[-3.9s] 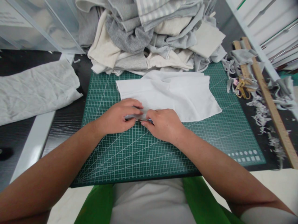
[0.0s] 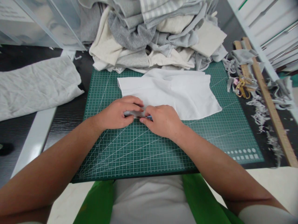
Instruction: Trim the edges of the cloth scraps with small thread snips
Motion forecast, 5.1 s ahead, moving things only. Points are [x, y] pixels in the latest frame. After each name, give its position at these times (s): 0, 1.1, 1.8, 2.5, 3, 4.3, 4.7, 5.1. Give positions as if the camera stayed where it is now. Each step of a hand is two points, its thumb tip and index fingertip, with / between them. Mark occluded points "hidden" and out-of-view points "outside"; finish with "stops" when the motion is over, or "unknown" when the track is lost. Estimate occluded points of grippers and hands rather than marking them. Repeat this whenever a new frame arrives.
small thread snips: [146, 117] [144, 117] [142, 117] [141, 117] stops
left hand: [133, 116]/[143, 113] [129, 114]/[139, 109] stops
right hand: [142, 118]/[146, 114] [140, 118]/[146, 115] [139, 118]/[144, 115] [137, 118]/[142, 114] stops

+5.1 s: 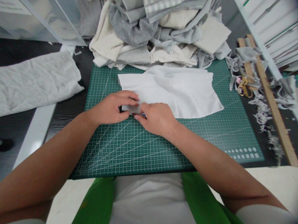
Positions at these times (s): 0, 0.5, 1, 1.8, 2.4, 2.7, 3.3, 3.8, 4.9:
small thread snips: [140, 114] [139, 114] [139, 114] [146, 115] [148, 115] [150, 113] [150, 113] [148, 115] [145, 117]
left hand: [128, 111]/[139, 106] [129, 111]/[139, 107] [129, 111]/[139, 106] [132, 111]/[141, 106] [133, 113]/[142, 106] [136, 114]/[142, 106] [133, 112]/[133, 113] [130, 117]/[130, 121] [133, 114]/[134, 117]
right hand: [137, 114]/[142, 110] [136, 115]/[141, 111] [137, 115]/[141, 112] [142, 117]/[148, 114] [143, 117]/[149, 116] [143, 114]/[148, 115] [143, 113]/[148, 114] [143, 117]/[148, 115] [141, 118]/[147, 115]

